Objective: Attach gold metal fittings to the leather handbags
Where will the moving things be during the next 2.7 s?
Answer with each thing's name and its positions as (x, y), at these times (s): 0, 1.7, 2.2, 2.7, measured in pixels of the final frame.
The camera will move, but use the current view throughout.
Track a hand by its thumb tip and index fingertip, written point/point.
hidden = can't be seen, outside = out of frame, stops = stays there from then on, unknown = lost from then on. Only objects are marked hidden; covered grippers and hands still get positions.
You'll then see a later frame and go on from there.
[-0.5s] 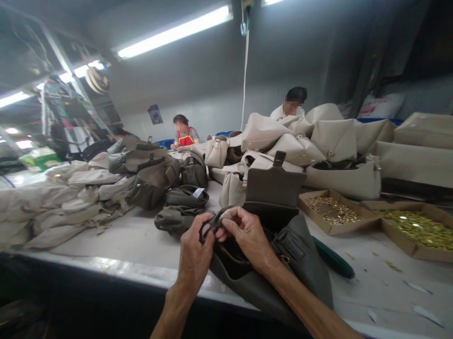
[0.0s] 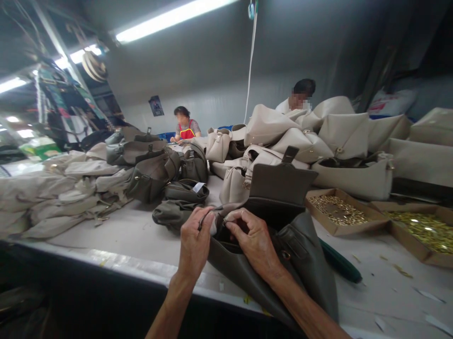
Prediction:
dark olive leather handbag: (277, 259) (257, 260) (236, 266) (225, 280)
left hand: (211, 212)/(217, 209) (214, 190)/(217, 187) (251, 195)/(251, 201) (260, 222)/(255, 232)
right hand: (228, 224)/(226, 226) outside/(434, 158) (259, 222)/(256, 205) (253, 228)/(243, 203)

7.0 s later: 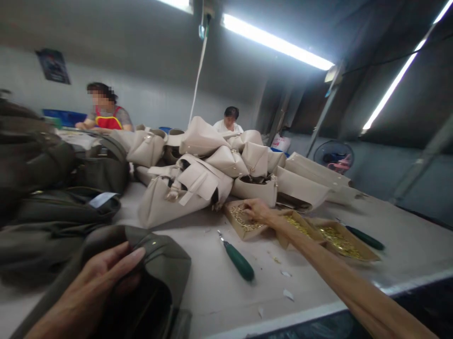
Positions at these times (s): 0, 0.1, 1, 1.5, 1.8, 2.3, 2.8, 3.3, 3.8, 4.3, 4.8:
dark olive leather handbag: (124, 292) (125, 304) outside outside outside outside outside outside outside stops
small gold metal fitting: hidden hidden (137, 254) (139, 247) (139, 247) (140, 245) hidden hidden hidden (157, 258) hidden
left hand: (156, 250)/(157, 245) (152, 247)/(157, 245) (122, 261)/(144, 251) (125, 261)/(142, 255) (125, 256)/(141, 252) (127, 256)/(146, 245) (132, 264)/(151, 245) (138, 271)/(153, 259) (139, 273)/(155, 256) (140, 272)/(154, 261) (138, 273)/(152, 263)
right hand: (242, 207)/(244, 209) (230, 206)/(231, 208) (142, 251)/(141, 260) (146, 249)/(147, 252) (141, 247)/(148, 249) (142, 246)/(151, 249) (144, 253)/(157, 254) (156, 257)/(167, 258) (151, 266)/(162, 264) (157, 259)/(177, 248) (165, 256)/(167, 260)

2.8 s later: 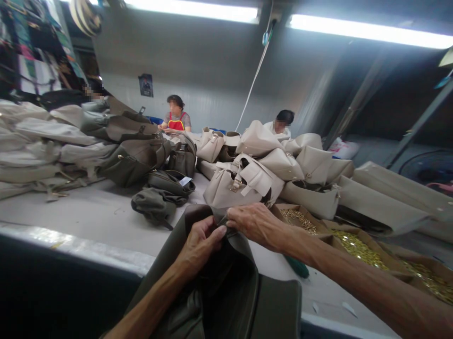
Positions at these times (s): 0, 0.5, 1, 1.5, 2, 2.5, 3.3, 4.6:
dark olive leather handbag: (212, 284) (214, 294) (216, 296) (215, 298) (215, 297) (216, 303) (221, 315) (230, 295)
left hand: (229, 227)/(232, 220) (232, 232)/(235, 229) (232, 233)/(237, 228) (232, 234)/(235, 231) (231, 233)/(235, 232) (233, 236)/(234, 235) (232, 239)/(232, 234) (159, 305)/(183, 292)
right hand: (228, 224)/(235, 227) (237, 229)/(242, 233) (237, 233)/(241, 234) (238, 230)/(248, 228) (244, 230)/(243, 233) (239, 230)/(246, 243) (235, 222)/(216, 220) (192, 246)/(188, 258)

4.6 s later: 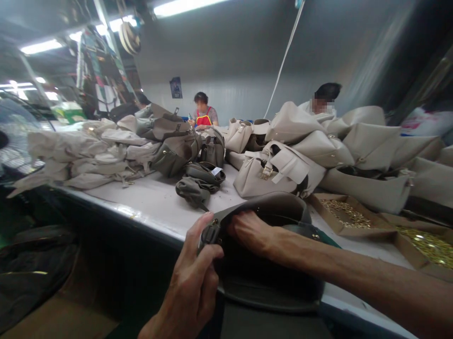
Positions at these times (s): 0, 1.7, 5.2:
dark olive leather handbag: (265, 268) (274, 252) (273, 229)
right hand: (228, 225)/(225, 235) (256, 247)/(253, 245) unknown

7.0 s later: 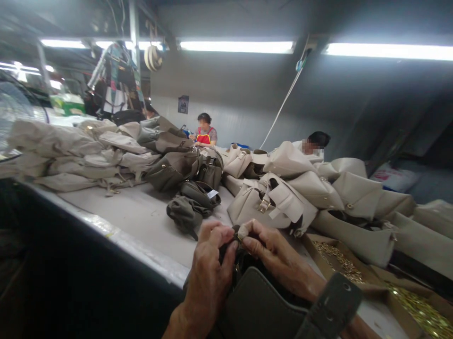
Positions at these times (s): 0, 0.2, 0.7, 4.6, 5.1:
dark olive leather handbag: (258, 301) (257, 303) (258, 320) hidden hidden

